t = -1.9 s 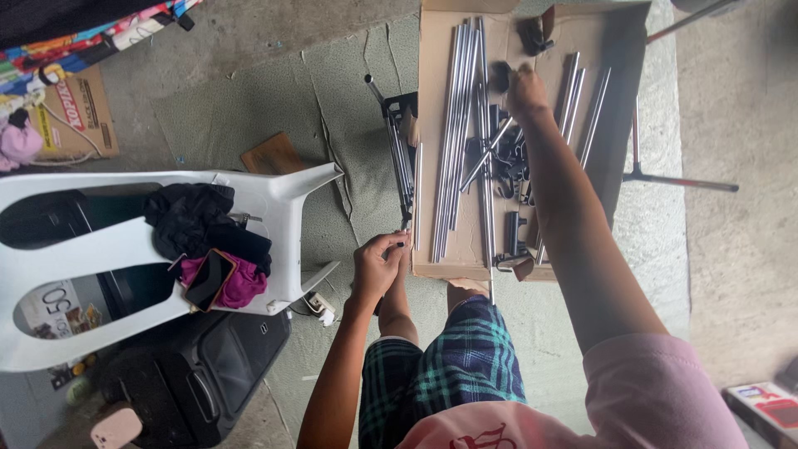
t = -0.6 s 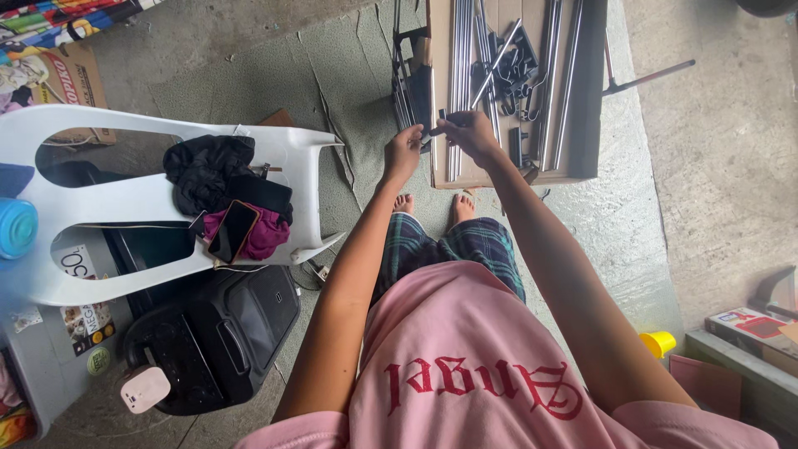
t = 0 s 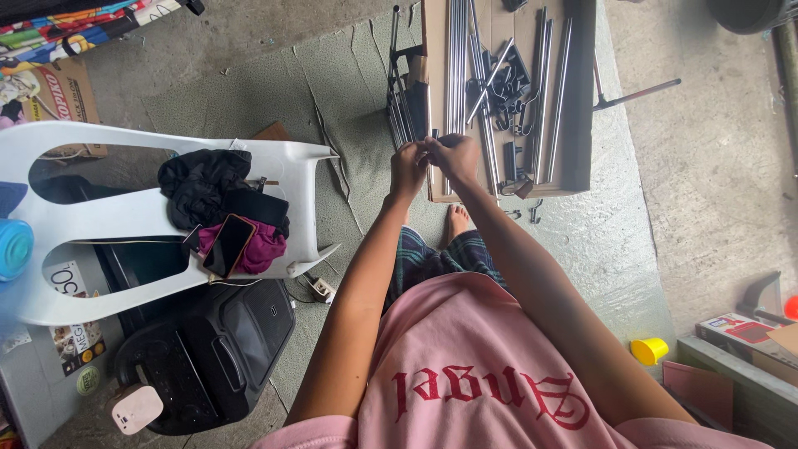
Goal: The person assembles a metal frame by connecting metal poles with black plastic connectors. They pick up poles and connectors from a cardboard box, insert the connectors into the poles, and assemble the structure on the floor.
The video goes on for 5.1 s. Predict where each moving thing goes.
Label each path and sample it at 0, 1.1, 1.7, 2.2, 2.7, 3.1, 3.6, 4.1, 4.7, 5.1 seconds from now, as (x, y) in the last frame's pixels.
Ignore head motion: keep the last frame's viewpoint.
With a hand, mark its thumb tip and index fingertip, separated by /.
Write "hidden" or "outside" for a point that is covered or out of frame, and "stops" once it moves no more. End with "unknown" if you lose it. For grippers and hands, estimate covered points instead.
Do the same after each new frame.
black plastic corner connector: (429, 142) (430, 139) (443, 133) (442, 127) (447, 122) (449, 124) (443, 127) stops
black plastic corner connector: (514, 4) (514, 4) (514, 4) (514, 4) (514, 4) outside (512, 21) (420, 43) (409, 37) (412, 18)
partly assembled metal frame: (401, 100) (406, 89) (415, 85) (419, 77) (426, 73) (426, 79) (434, 76) (414, 111) (406, 114) (407, 109)
left hand: (428, 154)/(430, 146) (429, 155)/(426, 148) (437, 150)/(427, 150) (429, 146)/(430, 143) (430, 145)/(434, 139) (436, 153)/(441, 148) (401, 54)/(394, 34) (390, 63)/(391, 46) (402, 60)/(402, 36) (410, 56)/(407, 40)
right hand: (429, 139)/(433, 144) (425, 145)/(430, 143) (481, 149)/(484, 149) (499, 146)/(497, 143) (474, 121)/(470, 114) (529, 10)/outside (508, 3)/(507, 1) (443, 31)/(429, 33) (425, 33)/(418, 37) (417, 22)/(411, 26)

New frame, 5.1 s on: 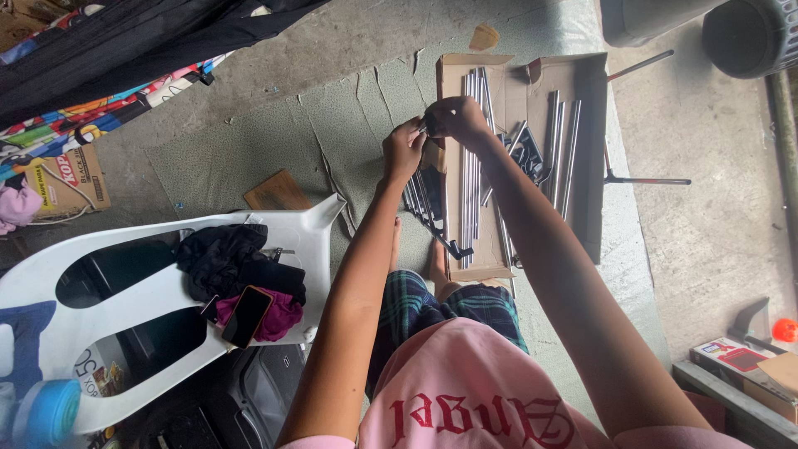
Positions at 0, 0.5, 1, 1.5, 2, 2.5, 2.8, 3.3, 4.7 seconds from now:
black plastic corner connector: (435, 122) (438, 110) (445, 111) (458, 110) stops
partly assembled metal frame: (424, 197) (428, 193) (437, 191) (447, 185) (458, 167) stops
black plastic hooks: hidden hidden hidden hidden hidden hidden hidden (508, 196) (489, 210)
left hand: (425, 134)/(422, 117) (427, 115)/(426, 113) (430, 116)/(426, 116) (427, 121)/(425, 121) (428, 118)/(411, 97) (512, 213)/(518, 203) (485, 197)/(504, 174) (464, 224)/(465, 218) (456, 230)/(444, 220)
right hand: (436, 110)/(429, 110) (430, 107)/(424, 105) (432, 124)/(432, 137) (436, 128)/(434, 141) (524, 191)/(523, 188) (515, 243)/(512, 235) (495, 244)/(502, 220) (513, 206)/(509, 183) (521, 186)/(519, 178)

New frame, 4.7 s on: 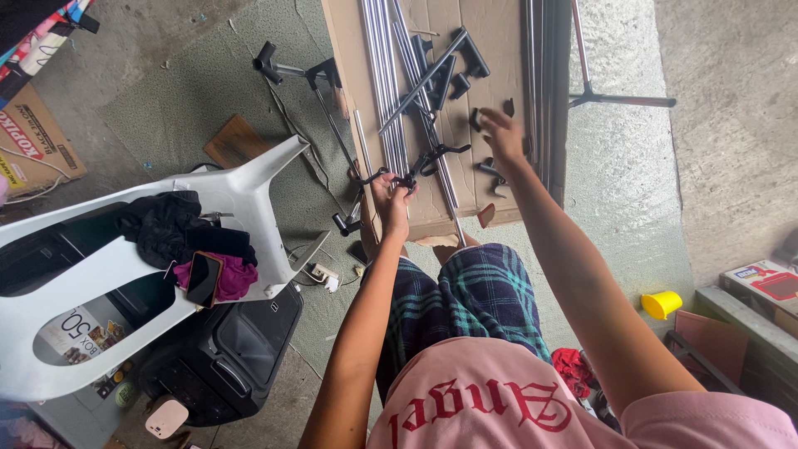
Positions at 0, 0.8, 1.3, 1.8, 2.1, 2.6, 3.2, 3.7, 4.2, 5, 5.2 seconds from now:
short metal pole: (365, 156) (365, 156) (365, 156) (365, 156) (365, 156) (365, 156) (365, 156) (365, 156) (366, 178) (463, 170) (414, 172)
long metal pole: (425, 118) (425, 118) (425, 118) (425, 118) (430, 130) (453, 112) (509, 124) (475, 138) (433, 134) (440, 177) (440, 177)
long metal pole: (430, 122) (430, 122) (430, 122) (430, 122) (435, 133) (460, 118) (514, 128) (480, 142) (437, 137) (444, 178) (444, 178)
shallow cardboard box: (451, 110) (451, 110) (451, 110) (451, 110) (451, 110) (453, 129) (451, 124) (450, 128) (442, 125) (461, 183) (461, 183)
black plastic hooks: (401, 178) (415, 180) (432, 184) (422, 180) (428, 171) stops
left hand: (404, 187)/(391, 177) (418, 186)/(403, 165) (439, 194)/(429, 172) (422, 194)/(403, 173) (413, 207)/(405, 194) (403, 218)/(398, 207) (399, 196)/(379, 182) (397, 193)/(378, 181) (386, 201)/(383, 200) (385, 239)/(390, 240) (362, 221)/(348, 205)
right hand: (483, 120)/(481, 109) (487, 146)/(487, 133) (449, 178)/(446, 171) (484, 138)/(484, 125) (451, 199)/(466, 180) (474, 162)/(477, 164) (524, 174)/(525, 177) (474, 206)/(475, 200) (423, 193)/(433, 167) (443, 174)/(438, 177) (405, 167)/(401, 162)

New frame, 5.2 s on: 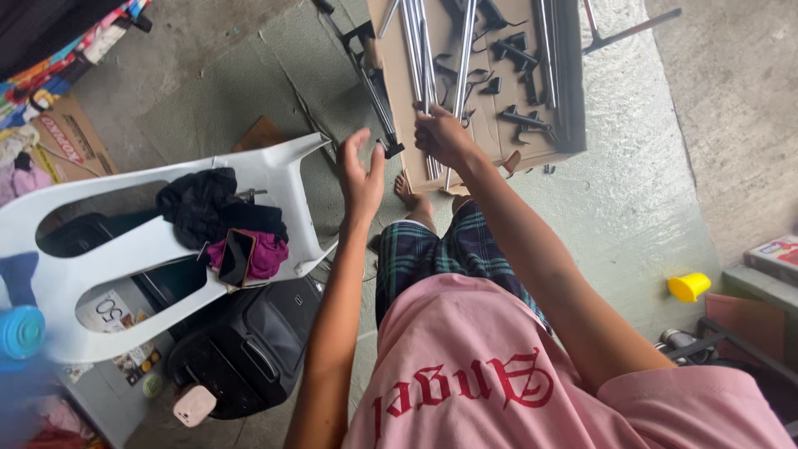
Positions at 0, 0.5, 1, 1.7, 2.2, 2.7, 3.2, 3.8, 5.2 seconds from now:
black plastic corner connector: (391, 147) (376, 155) (355, 160) hidden hidden hidden hidden hidden hidden
black plastic corner connector: (323, 5) (323, 5) (323, 5) (323, 5) (323, 5) (323, 5) (323, 5) (323, 5) outside
short metal pole: (425, 77) (398, 91) (326, 74) (343, 65) (345, 71) (344, 76) (350, 60) (325, 62) (305, 21)
partly assembled metal frame: (373, 81) (353, 86) (353, 80) (355, 86) (356, 86) (360, 87) (356, 83) (347, 88) (347, 76)
left hand: (379, 148)/(366, 132) (393, 159)/(373, 133) (366, 159)/(363, 161) (361, 165)/(362, 161) (365, 162)/(367, 168) (370, 165)/(370, 167) (345, 158)/(353, 151) (304, 37)/(323, 44) (285, 13)/(299, 15)
right hand: (419, 112)/(415, 108) (423, 105)/(414, 104) (341, 123)/(342, 119) (341, 129)/(350, 128) (343, 127)/(352, 126) (350, 127)/(355, 126) (346, 128)/(354, 133) (342, 142)/(349, 135) (343, 134)/(346, 129)

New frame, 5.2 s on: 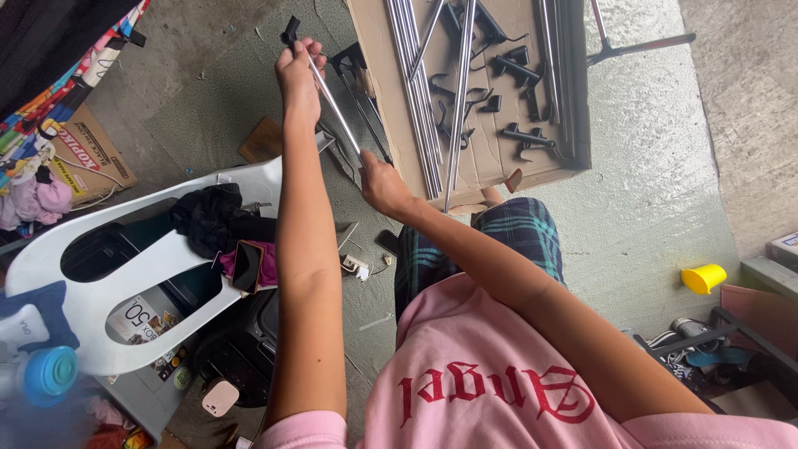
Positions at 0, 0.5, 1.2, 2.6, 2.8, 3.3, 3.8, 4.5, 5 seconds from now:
black plastic corner connector: hidden hidden hidden hidden hidden (362, 155) (295, 152) (317, 167) (369, 150)
black plastic corner connector: (291, 31) (293, 40) (303, 30) (366, 68) (366, 68) (366, 68) (366, 68) (366, 68) hidden
short metal pole: (333, 106) (329, 111) (328, 105) (319, 85) (319, 77) (314, 94) (240, 92) (271, 99) (319, 82)
partly assembled metal frame: (364, 106) (364, 107) (358, 101) (357, 95) (356, 85) (340, 84) (285, 83) (313, 96) (360, 82)
left hand: (298, 43)/(313, 43) (304, 58)/(309, 54) (291, 39)/(293, 22) (351, 116)/(358, 116) (358, 121)/(366, 120) (375, 161)/(356, 150) (311, 166)/(306, 145) (345, 164)/(323, 157) (374, 149)/(373, 147)
right hand: (361, 168)/(364, 162) (371, 167)/(366, 159) (359, 159)/(361, 159) (390, 185)/(379, 163) (388, 179)/(382, 155) (442, 170)/(444, 149) (517, 169)/(521, 153) (607, 34)/(601, 32) (677, 24)/(661, 23)

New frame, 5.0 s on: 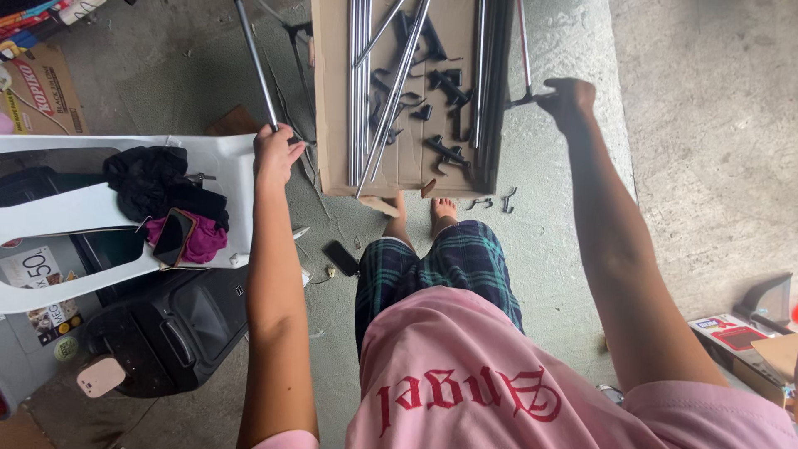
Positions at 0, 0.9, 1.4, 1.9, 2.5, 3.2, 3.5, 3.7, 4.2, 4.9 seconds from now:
black plastic corner connector: (289, 137) (335, 146) (335, 146) (335, 146) (324, 150) (321, 153) (321, 154) (319, 154) hidden hidden
short metal pole: (257, 65) (312, 72) (312, 72) (312, 72) (297, 81) (293, 82) (293, 85) (290, 81) (277, 81) (279, 80)
long metal pole: (395, 87) (395, 87) (397, 51) (450, 136) (390, 188) (381, 196) (389, 179) (398, 170) (424, 162) (425, 161)
partly assembled metal frame: (299, 77) (335, 79) (335, 79) (335, 79) (321, 83) (319, 84) (319, 87) (319, 85) (309, 90) (310, 86)
left hand: (287, 131)/(287, 129) (358, 162)/(354, 163) (410, 185)/(410, 175) (318, 177)/(310, 165) (319, 169)/(315, 149) (319, 167)/(314, 161) (319, 168)/(314, 157) (320, 167)/(314, 157) (330, 164)/(330, 154) (330, 166)/(331, 155)
right hand: (559, 82)/(549, 81) (507, 101)/(502, 101) (403, 141)/(403, 143) (521, 136)/(512, 136) (529, 126)/(520, 128) (522, 141)/(506, 140) (518, 116)/(501, 117) (496, 115)/(488, 113) (499, 128)/(496, 116) (575, 106)/(581, 93)

